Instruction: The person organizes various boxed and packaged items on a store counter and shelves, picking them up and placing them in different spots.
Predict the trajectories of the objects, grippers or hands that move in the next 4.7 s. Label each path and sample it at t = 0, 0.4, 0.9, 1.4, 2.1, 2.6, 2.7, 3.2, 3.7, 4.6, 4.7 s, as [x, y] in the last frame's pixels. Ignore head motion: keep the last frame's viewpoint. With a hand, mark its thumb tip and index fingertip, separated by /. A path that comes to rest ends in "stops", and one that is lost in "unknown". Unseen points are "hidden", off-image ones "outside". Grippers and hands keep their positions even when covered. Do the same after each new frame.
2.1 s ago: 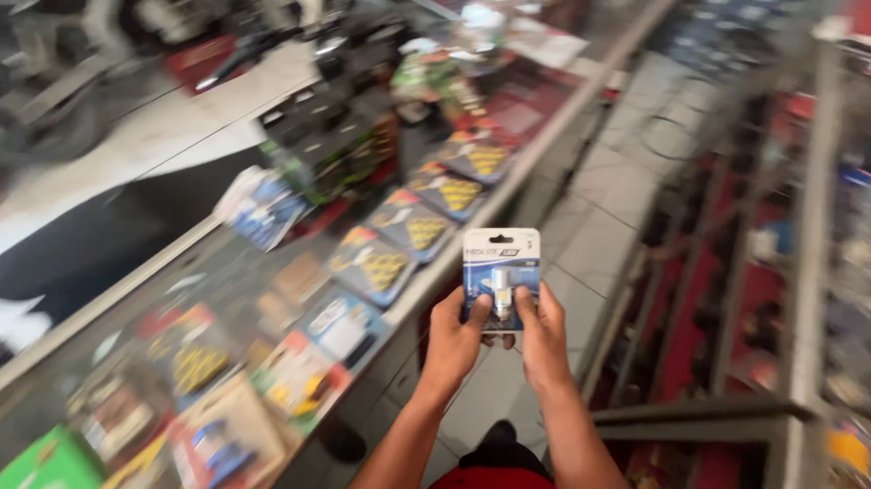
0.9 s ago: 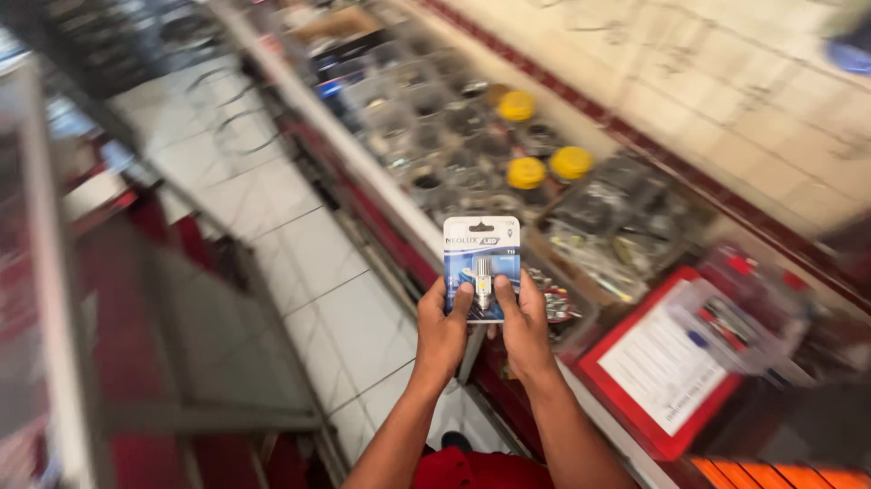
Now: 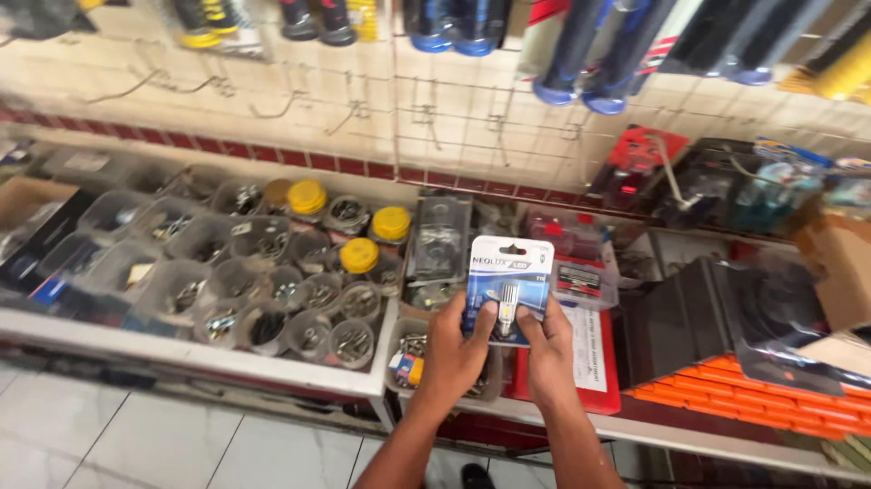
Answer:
Neolux LED bulb blister pack: [508, 289] [586, 229] [592, 195] [596, 155] [596, 150] [595, 150] [594, 150] [597, 158] [597, 158] hidden hidden
left hand: [495, 303]/[488, 303] [585, 194]/[570, 191] [588, 155]/[581, 159] [591, 120]/[574, 117] [584, 123]/[554, 97] [583, 125]/[553, 112] [580, 131]/[551, 123] [578, 164]/[558, 147] [552, 262]/[553, 237] outside outside
right hand: [522, 308]/[516, 289] [590, 253]/[584, 234] [593, 214]/[587, 208] [587, 207]/[625, 160] [580, 198]/[617, 150] [578, 201]/[615, 156] [577, 204]/[615, 158] [570, 221]/[600, 176] [563, 281]/[572, 236] outside/[351, 484] outside

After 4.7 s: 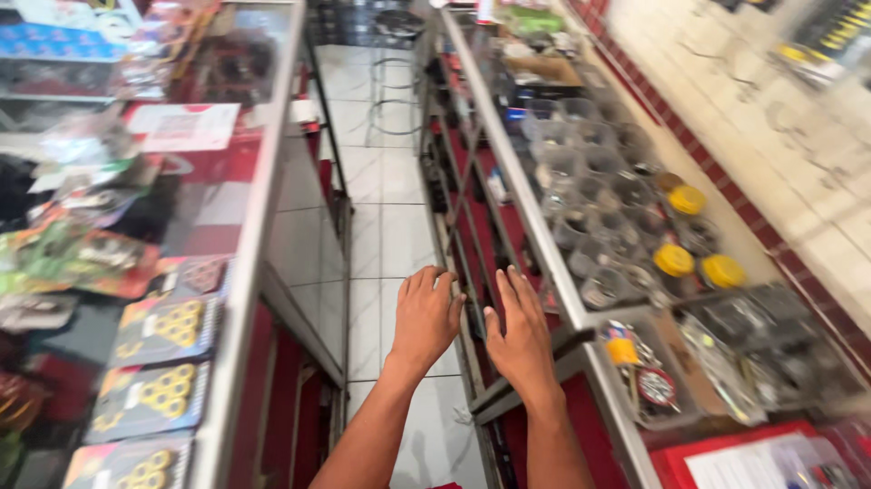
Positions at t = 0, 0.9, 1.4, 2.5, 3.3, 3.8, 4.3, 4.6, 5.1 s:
Neolux LED bulb blister pack: hidden outside outside outside outside [126, 339] [314, 242] [389, 226] [492, 266]
left hand: [460, 298]/[455, 277] [271, 292]/[245, 279] [226, 339]/[191, 338] outside outside [143, 359]/[150, 360] [312, 265]/[324, 263] [381, 248]/[391, 247] [476, 275]/[483, 276]
right hand: [490, 309]/[502, 267] [284, 280]/[259, 247] [225, 305]/[184, 287] [19, 488]/[5, 472] [5, 451]/outside [182, 326]/[169, 300] [340, 251]/[336, 239] [410, 243]/[408, 233] [503, 287]/[507, 279]

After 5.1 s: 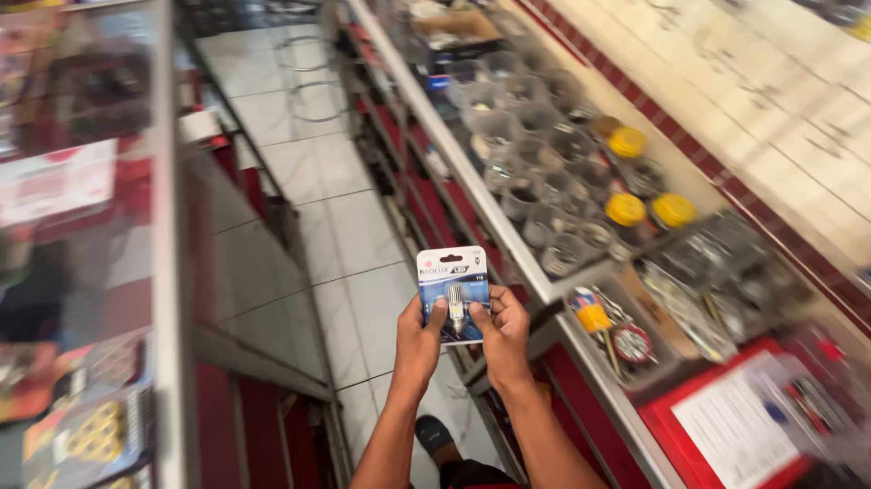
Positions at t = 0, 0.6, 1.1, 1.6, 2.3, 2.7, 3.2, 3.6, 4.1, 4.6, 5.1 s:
Neolux LED bulb blister pack: [455, 295] [653, 330] outside outside outside outside outside outside outside outside hidden
left hand: [441, 298]/[449, 295] [645, 318]/[638, 309] outside/[866, 330] outside outside outside outside outside [834, 334]/outside [676, 334]/[693, 294] [488, 392]/[467, 358]
right hand: [472, 302]/[474, 291] [660, 347]/[665, 339] outside outside outside outside outside outside [832, 347]/[867, 323] [702, 330]/[722, 296] [507, 387]/[502, 348]

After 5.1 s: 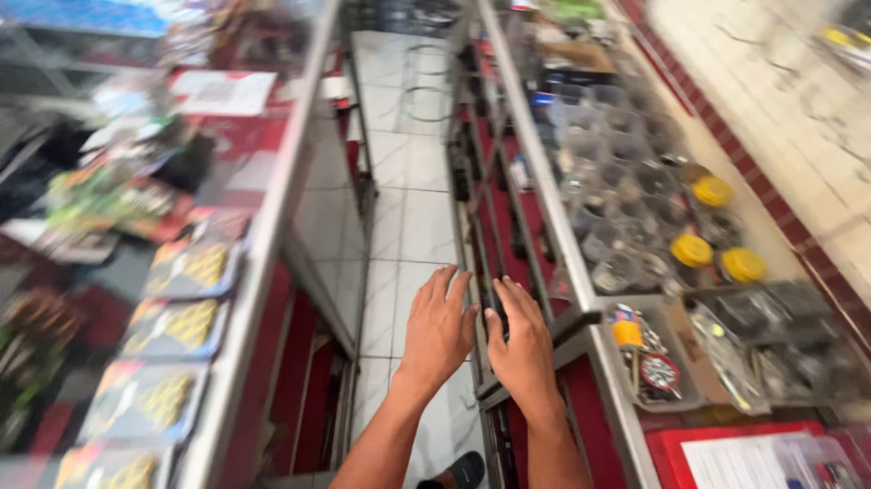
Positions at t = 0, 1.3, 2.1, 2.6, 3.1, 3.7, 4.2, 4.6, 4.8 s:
Neolux LED bulb blister pack: hidden outside outside outside outside [129, 284] [295, 251] [376, 237] [422, 230]
left hand: [473, 308]/[466, 273] [127, 318]/[80, 309] outside outside outside [139, 305]/[130, 302] [292, 265]/[293, 257] [363, 226]/[363, 225] [406, 206]/[399, 202]
right hand: [491, 311]/[498, 279] [146, 310]/[111, 290] [17, 400]/outside [8, 407]/outside outside [163, 275]/[165, 280] [321, 250]/[322, 257] [395, 242]/[395, 248] [435, 239]/[433, 244]

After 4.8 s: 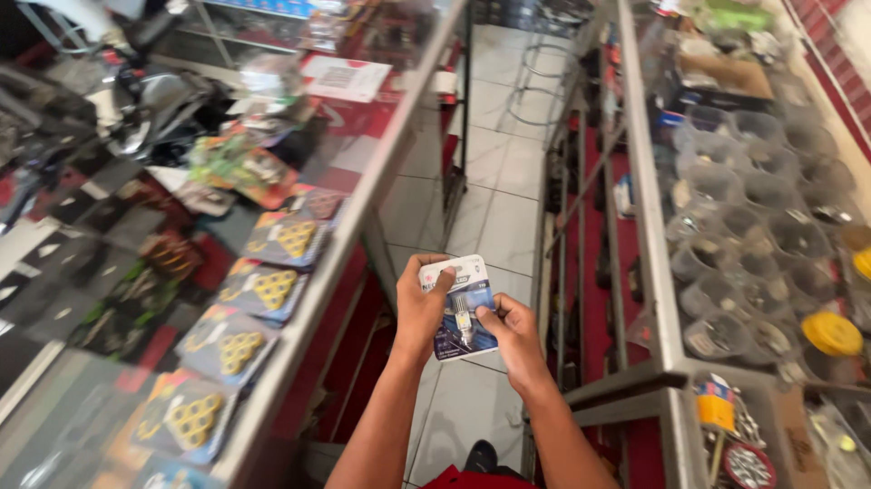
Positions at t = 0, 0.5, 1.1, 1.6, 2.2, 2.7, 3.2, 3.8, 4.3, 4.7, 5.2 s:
Neolux LED bulb blister pack: [460, 307] [595, 320] [784, 419] outside outside outside outside outside outside hidden hidden
left hand: [450, 268]/[445, 259] [611, 281]/[608, 277] [864, 397]/[862, 386] outside outside outside outside outside [698, 366]/[702, 318] [520, 338]/[509, 300] [362, 338]/[345, 304]
right hand: [478, 308]/[475, 314] [619, 301]/[613, 292] [869, 416]/[860, 405] outside outside outside outside outside [716, 379]/[743, 353] [533, 337]/[544, 305] [375, 327]/[372, 300]

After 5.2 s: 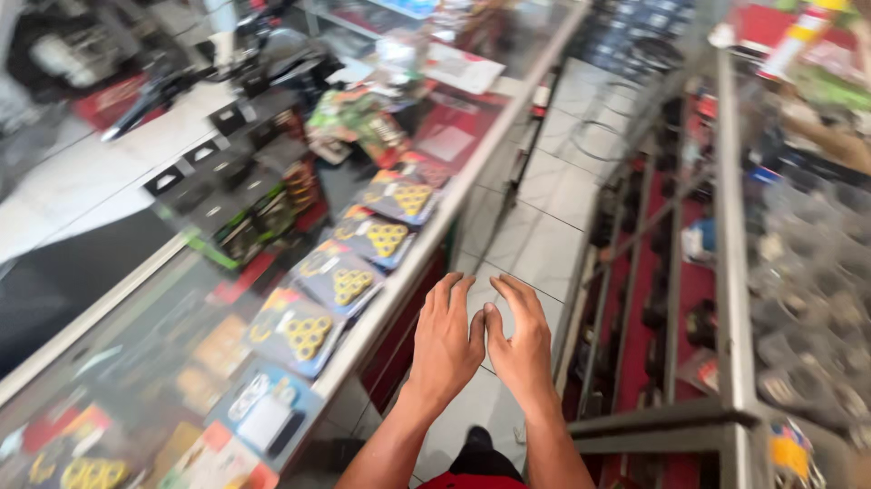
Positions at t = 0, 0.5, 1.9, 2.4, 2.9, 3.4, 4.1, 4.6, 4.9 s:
black and green Luminos box: [225, 228] [225, 228] [277, 208] [393, 224] [491, 234] [579, 240] [783, 342] outside outside
left hand: [478, 314]/[470, 277] [438, 253]/[419, 226] [311, 215]/[229, 151] [420, 228]/[385, 195] [513, 241]/[492, 205] [603, 230]/[584, 185] [842, 315]/[844, 317] outside outside
right hand: [491, 306]/[494, 279] [450, 248]/[444, 226] [305, 218]/[282, 151] [413, 238]/[397, 185] [503, 252]/[501, 206] [590, 258]/[600, 213] [794, 352]/[851, 335] outside outside

